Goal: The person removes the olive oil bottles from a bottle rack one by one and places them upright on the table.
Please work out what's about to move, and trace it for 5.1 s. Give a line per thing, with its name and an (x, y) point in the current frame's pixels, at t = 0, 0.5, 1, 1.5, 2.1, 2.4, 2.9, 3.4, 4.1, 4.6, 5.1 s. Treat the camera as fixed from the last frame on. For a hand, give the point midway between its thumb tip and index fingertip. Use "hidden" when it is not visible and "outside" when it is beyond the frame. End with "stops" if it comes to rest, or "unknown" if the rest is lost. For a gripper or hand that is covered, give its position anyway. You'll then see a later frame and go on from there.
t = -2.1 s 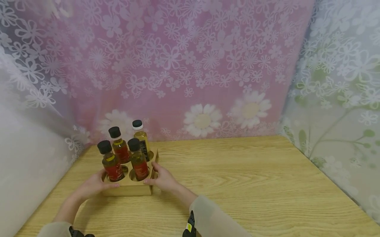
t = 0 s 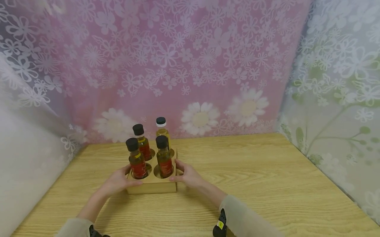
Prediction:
wooden four-hole bottle rack: (153, 172) (165, 172) (167, 172) (167, 172) (167, 172) (166, 172) (166, 172) hidden hidden hidden hidden
red-label olive oil bottle: (164, 159) (178, 158) (179, 158) (179, 158) (179, 159) (180, 158) (185, 144) (213, 133) (240, 139) (245, 140) (246, 140)
black-label yellow olive oil bottle: (163, 134) (175, 133) (172, 135) stops
red-label olive oil bottle: (137, 160) (151, 160) stops
red-label olive oil bottle: (142, 144) (155, 143) stops
left hand: (143, 171) (154, 171) stops
right hand: (176, 167) (189, 167) (192, 163) (187, 154) (181, 156) (182, 154) (190, 139) (216, 129) (245, 132) (250, 133) (251, 134)

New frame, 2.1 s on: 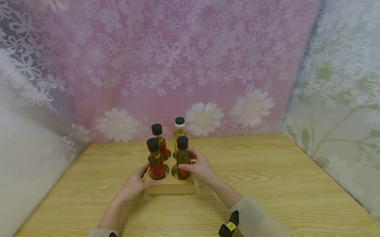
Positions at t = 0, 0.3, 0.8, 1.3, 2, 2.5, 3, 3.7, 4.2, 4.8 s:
red-label olive oil bottle: (183, 160) (184, 159) (190, 145) (218, 134) (246, 140) (251, 141) stops
right hand: (186, 157) (186, 156) (195, 141) (221, 130) (251, 133) (256, 135) (257, 135) (262, 137) (236, 137) (201, 135)

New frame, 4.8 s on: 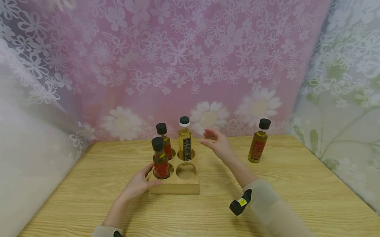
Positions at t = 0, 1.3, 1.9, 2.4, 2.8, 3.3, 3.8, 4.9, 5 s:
black-label yellow olive oil bottle: (185, 140) (186, 140) (191, 135) (209, 129) (229, 138) (254, 148) (272, 153) stops
right hand: (206, 134) (187, 133) (196, 126) (215, 121) (235, 130) (260, 139) (279, 144) (287, 144) (287, 143)

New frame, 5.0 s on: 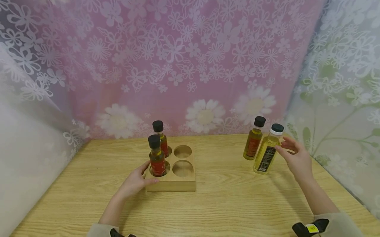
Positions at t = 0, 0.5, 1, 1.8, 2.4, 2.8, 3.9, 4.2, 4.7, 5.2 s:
red-label olive oil bottle: (157, 157) (157, 157) (157, 157) (157, 157) (158, 157) (158, 158) (182, 135) (197, 130) (218, 132) (224, 137)
right hand: (282, 141) (258, 139) (217, 142) (172, 148) (159, 154) (159, 155) (183, 130) (198, 125) (219, 126) (225, 131)

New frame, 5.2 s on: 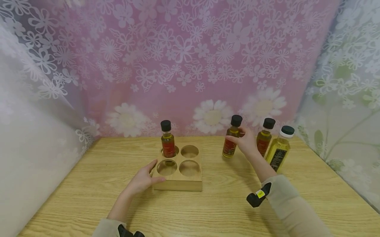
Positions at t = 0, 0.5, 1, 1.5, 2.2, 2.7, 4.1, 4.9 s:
right hand: (233, 132) (235, 134) (236, 133) (241, 135) (225, 134) (200, 130) (169, 138) (174, 132)

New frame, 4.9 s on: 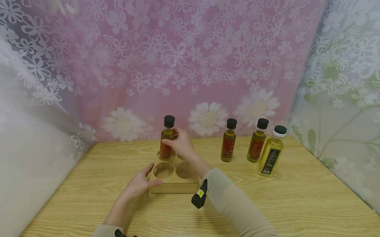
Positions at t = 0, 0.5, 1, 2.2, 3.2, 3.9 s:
red-label olive oil bottle: (167, 140) (181, 128) (204, 127) (235, 151) (236, 155) (236, 156)
right hand: (169, 134) (184, 123) (207, 121) (239, 145) (240, 149) (247, 154)

